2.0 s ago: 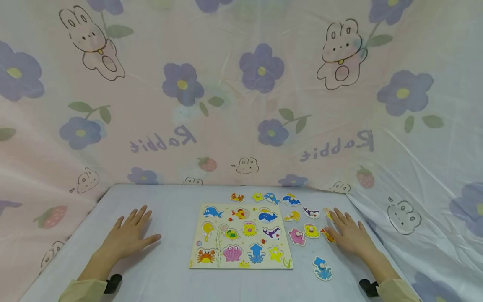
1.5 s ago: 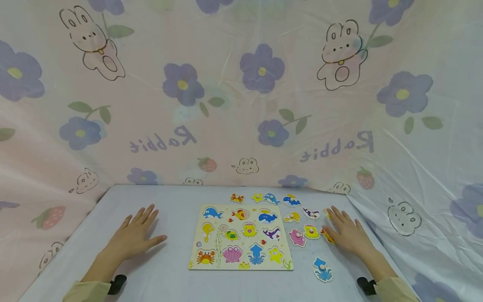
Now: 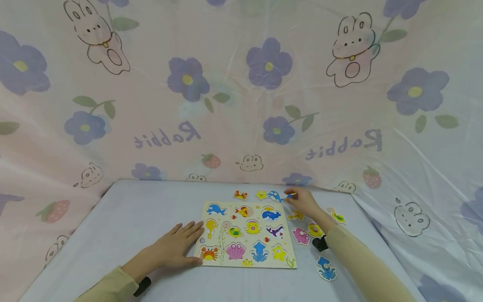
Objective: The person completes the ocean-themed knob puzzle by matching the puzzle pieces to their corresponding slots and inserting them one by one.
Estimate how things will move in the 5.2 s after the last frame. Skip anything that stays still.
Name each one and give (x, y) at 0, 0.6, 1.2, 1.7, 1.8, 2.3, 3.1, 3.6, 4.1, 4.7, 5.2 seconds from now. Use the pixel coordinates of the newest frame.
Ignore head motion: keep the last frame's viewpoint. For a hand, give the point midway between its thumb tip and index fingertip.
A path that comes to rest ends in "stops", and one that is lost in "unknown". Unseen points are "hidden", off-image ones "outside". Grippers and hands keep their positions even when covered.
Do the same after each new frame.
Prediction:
light blue dolphin puzzle piece: (275, 195) (273, 195) (273, 195) (273, 195) (274, 195) (270, 191) (232, 202) (217, 208) stops
right hand: (288, 197) (277, 195) (277, 196) (278, 194) (279, 193) (274, 190) (235, 202) (222, 206) (216, 208) stops

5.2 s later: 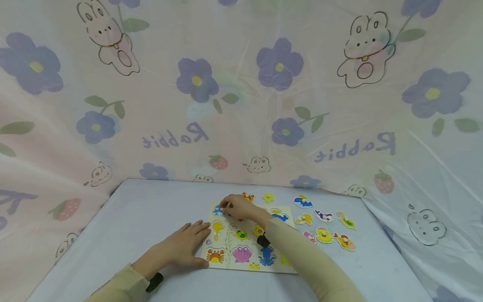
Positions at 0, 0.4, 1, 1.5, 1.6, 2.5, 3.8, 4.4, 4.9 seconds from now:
red and yellow fish puzzle piece: (345, 241) (345, 241) (345, 241) (345, 241) (345, 241) (344, 240) (312, 219) (279, 213) (256, 214)
right hand: (222, 210) (235, 200) (285, 195) (327, 213) (333, 220) (346, 242) (313, 220) (280, 213) (260, 213)

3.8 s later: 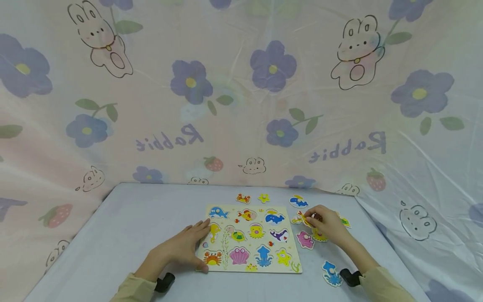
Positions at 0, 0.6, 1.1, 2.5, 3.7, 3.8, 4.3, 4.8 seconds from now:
red and yellow fish puzzle piece: (308, 219) (275, 213) (252, 215) (247, 214) stops
right hand: (309, 219) (276, 214) (256, 214) (246, 215) (279, 198) (285, 196) (300, 196) (303, 200)

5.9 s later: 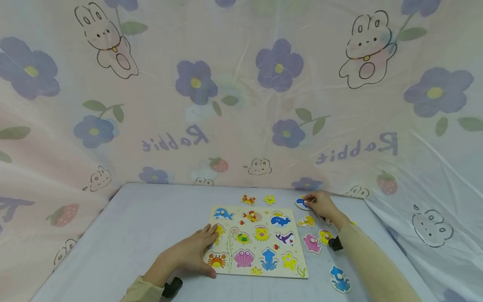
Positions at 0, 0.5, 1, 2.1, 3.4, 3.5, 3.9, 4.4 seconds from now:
dark blue whale puzzle piece: (303, 204) (300, 203) (288, 211) (279, 220) stops
right hand: (307, 203) (304, 203) (292, 211) (281, 220) (281, 220) (281, 220) (281, 219) (288, 212)

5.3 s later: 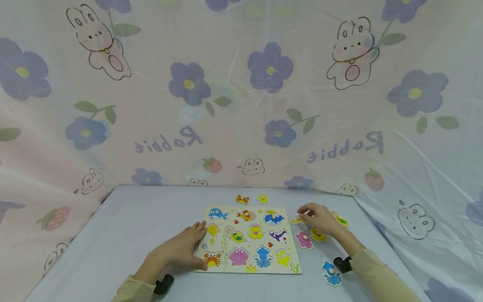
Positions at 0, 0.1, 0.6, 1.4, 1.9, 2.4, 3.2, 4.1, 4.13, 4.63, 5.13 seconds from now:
yellow seahorse puzzle piece: (299, 221) (299, 221) (299, 220) (299, 219) (289, 213) (266, 215) (230, 227) (214, 235) stops
right hand: (302, 216) (301, 217) (299, 219) (300, 218) (291, 213) (268, 215) (231, 226) (212, 236) stops

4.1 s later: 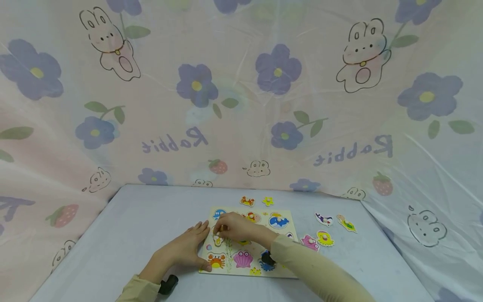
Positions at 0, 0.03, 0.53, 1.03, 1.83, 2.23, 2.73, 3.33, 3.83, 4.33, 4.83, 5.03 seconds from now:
right hand: (217, 237) (217, 237) (216, 236) (216, 236) (222, 227) (238, 212) (278, 208) (333, 213) (351, 221) stops

